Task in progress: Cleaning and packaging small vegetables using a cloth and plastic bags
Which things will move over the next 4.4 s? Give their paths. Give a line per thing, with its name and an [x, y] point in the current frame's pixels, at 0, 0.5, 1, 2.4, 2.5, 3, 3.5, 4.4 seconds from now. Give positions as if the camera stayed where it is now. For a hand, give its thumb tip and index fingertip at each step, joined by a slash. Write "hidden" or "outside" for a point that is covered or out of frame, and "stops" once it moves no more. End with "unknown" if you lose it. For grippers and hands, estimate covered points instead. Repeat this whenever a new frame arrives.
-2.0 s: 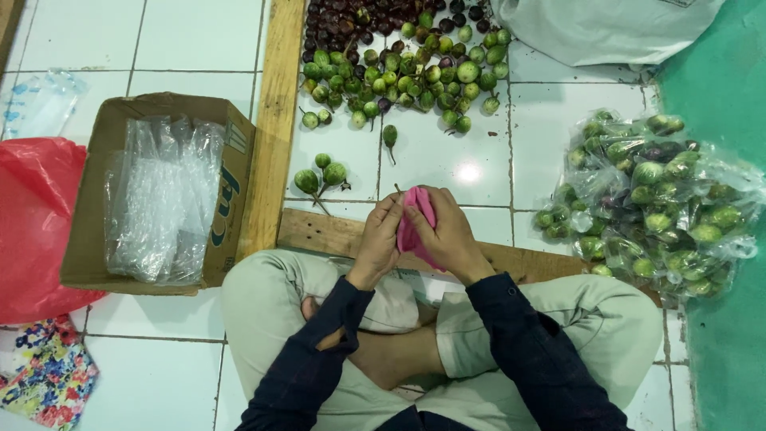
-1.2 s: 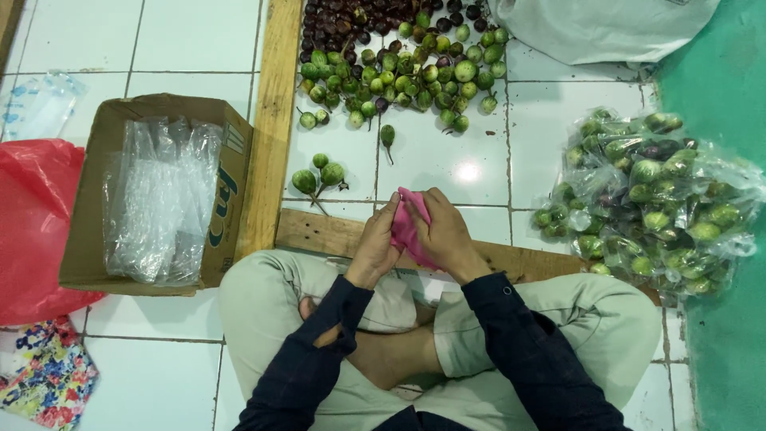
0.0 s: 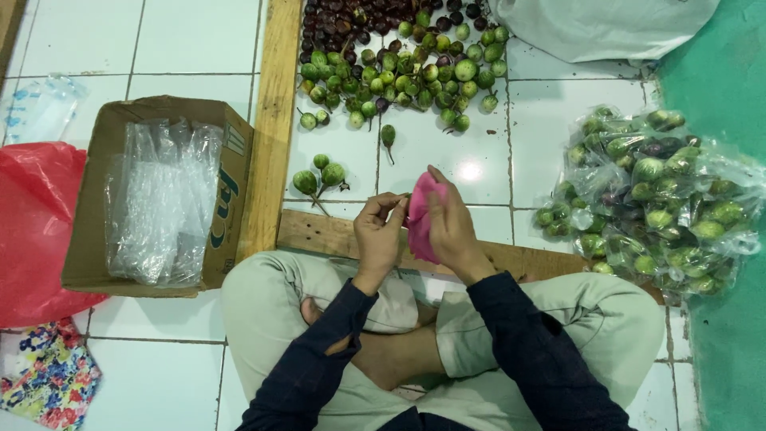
pink cloth: [423, 215] [430, 232] [427, 242] [433, 216] [426, 203] [428, 209] [429, 220] [415, 216]
right hand: [433, 191]/[424, 171] [435, 202]/[429, 187] [415, 202]/[418, 189] [454, 182]/[452, 161] [419, 200]/[424, 173] [434, 186]/[429, 168] [431, 189]/[435, 202] [404, 222]/[413, 200]

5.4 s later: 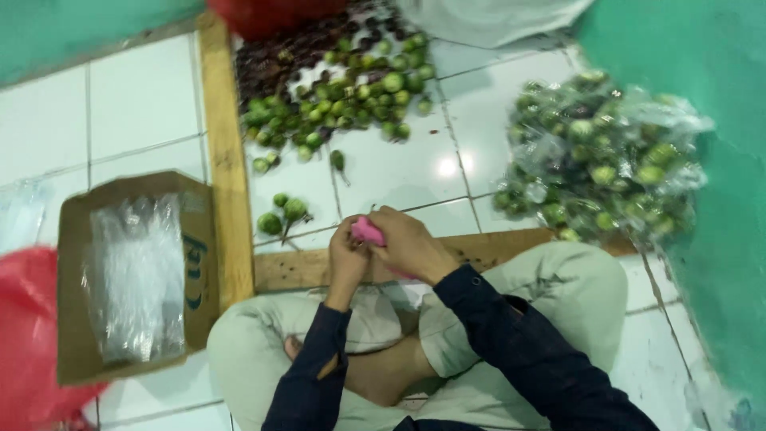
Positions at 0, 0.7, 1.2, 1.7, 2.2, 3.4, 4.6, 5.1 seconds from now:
pink cloth: [367, 232] hidden hidden hidden [376, 249] [372, 231] [349, 213] [364, 198]
round green striped eggplant: hidden [518, 184] [584, 168] [516, 143] [354, 256] [340, 257] stops
oval dark green eggplant with long stem: [337, 160] [337, 160] [337, 160] [337, 160] [337, 160] [337, 160] hidden [352, 207]
left hand: [372, 237]/[367, 219] [497, 191]/[486, 169] [565, 163]/[540, 164] [496, 137]/[481, 137] [356, 246]/[345, 247] [339, 165]/[312, 157] [353, 224]/[352, 208] [356, 216]/[345, 191]
right hand: [369, 245]/[370, 233] [394, 248]/[390, 241] [378, 263]/[374, 254] [367, 270]/[361, 259] [383, 245]/[385, 242] [380, 242]/[376, 216] [339, 223]/[344, 186] [366, 171]/[356, 184]

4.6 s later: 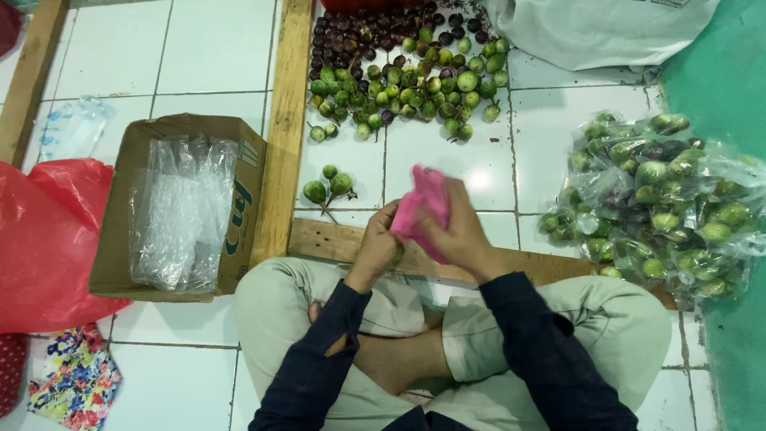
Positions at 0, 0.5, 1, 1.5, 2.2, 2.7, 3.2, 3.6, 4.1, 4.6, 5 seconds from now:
pink cloth: [423, 210] [448, 199] [443, 207] [447, 206] [441, 211] [417, 214] [451, 198] [412, 227] [419, 222] [411, 224] [435, 215]
oval dark green eggplant with long stem: hidden [416, 203] [419, 215] [393, 189] [422, 218] [423, 217] [423, 217] hidden hidden hidden [412, 212]
left hand: [414, 220]/[416, 204] [421, 213]/[416, 186] [425, 224]/[417, 184] [395, 199]/[382, 188] [423, 226]/[419, 216] [405, 213]/[415, 213] [414, 214]/[427, 222] [405, 211]/[414, 205] [414, 223]/[415, 214] [414, 227]/[413, 219] [413, 220]/[413, 198]
right hand: [413, 218]/[422, 181] [459, 173]/[442, 183] [442, 191]/[435, 196] [466, 176]/[446, 180] [434, 184]/[433, 192] [398, 215]/[408, 200] [444, 172]/[438, 185] [398, 224]/[415, 197] [413, 204]/[414, 214] [410, 212]/[412, 204] [443, 191]/[437, 190]

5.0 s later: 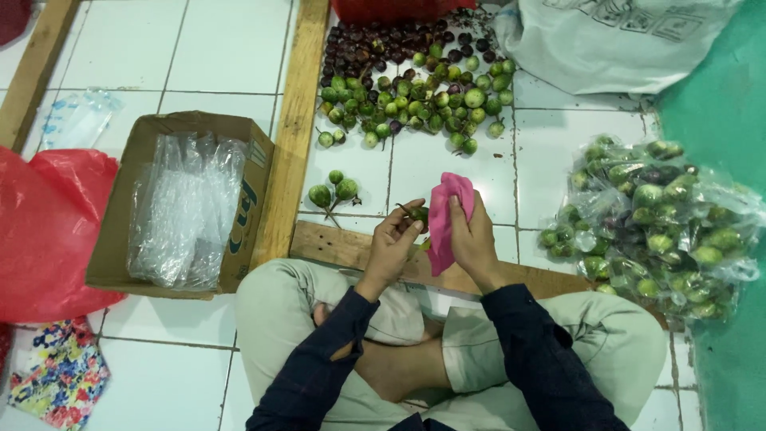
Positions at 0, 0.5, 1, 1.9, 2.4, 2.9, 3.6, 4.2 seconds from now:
pink cloth: [445, 218] [441, 229] [431, 226] [428, 230] [450, 210] [415, 222] [424, 234] [428, 232]
oval dark green eggplant with long stem: [419, 217] [422, 217] hidden hidden [401, 219] [406, 216] [414, 212] [416, 210]
left hand: [421, 223]/[422, 202] [425, 222]/[428, 206] [418, 222]/[420, 208] [421, 213]/[418, 215] [394, 203]/[402, 196] [411, 211]/[410, 206] [413, 211]/[411, 201] [420, 216]/[415, 194]
right hand: [455, 194]/[448, 194] [441, 201]/[443, 217] [420, 224]/[434, 188] [425, 237]/[440, 232] [462, 217]/[460, 183] [404, 222]/[413, 200] [423, 208]/[422, 208] [434, 205]/[425, 202]

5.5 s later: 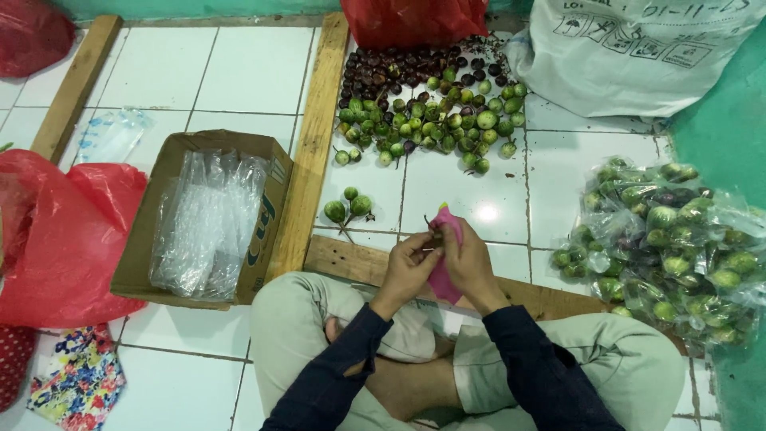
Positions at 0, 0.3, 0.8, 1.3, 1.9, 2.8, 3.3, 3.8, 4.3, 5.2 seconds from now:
pink cloth: [445, 254] [441, 252] [435, 258] [437, 284] [460, 282] [419, 296] [422, 290] [429, 301] [428, 288] [445, 263]
oval dark green eggplant with long stem: [436, 237] [431, 235] [426, 240] [417, 262] [424, 269] [406, 263] [403, 266] [409, 252] [417, 262] [383, 253]
left hand: [444, 250]/[443, 236] [438, 242]/[439, 234] [431, 246]/[432, 240] [433, 273]/[430, 261] [432, 283]/[426, 271] [413, 276]/[409, 265] [414, 282]/[408, 259] [408, 264]/[404, 251] [414, 270]/[411, 258] [391, 257]/[383, 251]
right hand: [442, 222]/[437, 222] [440, 227]/[443, 225] [431, 245]/[438, 228] [422, 272]/[432, 258] [460, 259]/[455, 261] [418, 278]/[422, 274] [407, 279]/[418, 268] [405, 286]/[408, 276] [435, 262]/[428, 256] [444, 250]/[448, 254]

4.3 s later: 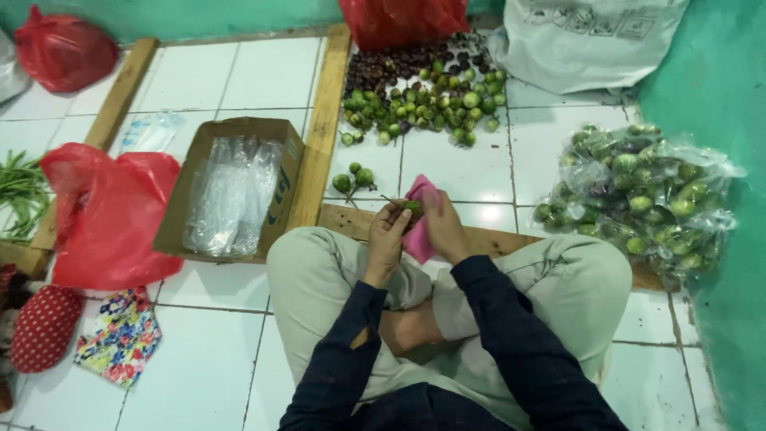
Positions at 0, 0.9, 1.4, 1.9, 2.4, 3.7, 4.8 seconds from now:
pink cloth: [420, 218] [436, 204] [437, 215] [444, 216] [439, 212] [431, 158] [429, 189]
oval dark green eggplant with long stem: [413, 208] [384, 208] [388, 227] [388, 223] [390, 226] [390, 226] hidden
small pale green eggplant: [384, 136] [384, 136] [384, 136] [384, 136] [384, 136] [389, 127] [421, 176]
left hand: [409, 209]/[406, 200] [390, 205]/[383, 203] [393, 225]/[385, 221] [393, 220]/[379, 216] [389, 207]/[378, 200] [391, 131]/[383, 120] [421, 183]/[418, 165]
right hand: [424, 189]/[420, 195] [435, 191]/[439, 197] [432, 205]/[441, 206] [447, 221]/[451, 204] [442, 211]/[443, 195] [428, 149]/[430, 146] [432, 165]/[424, 171]

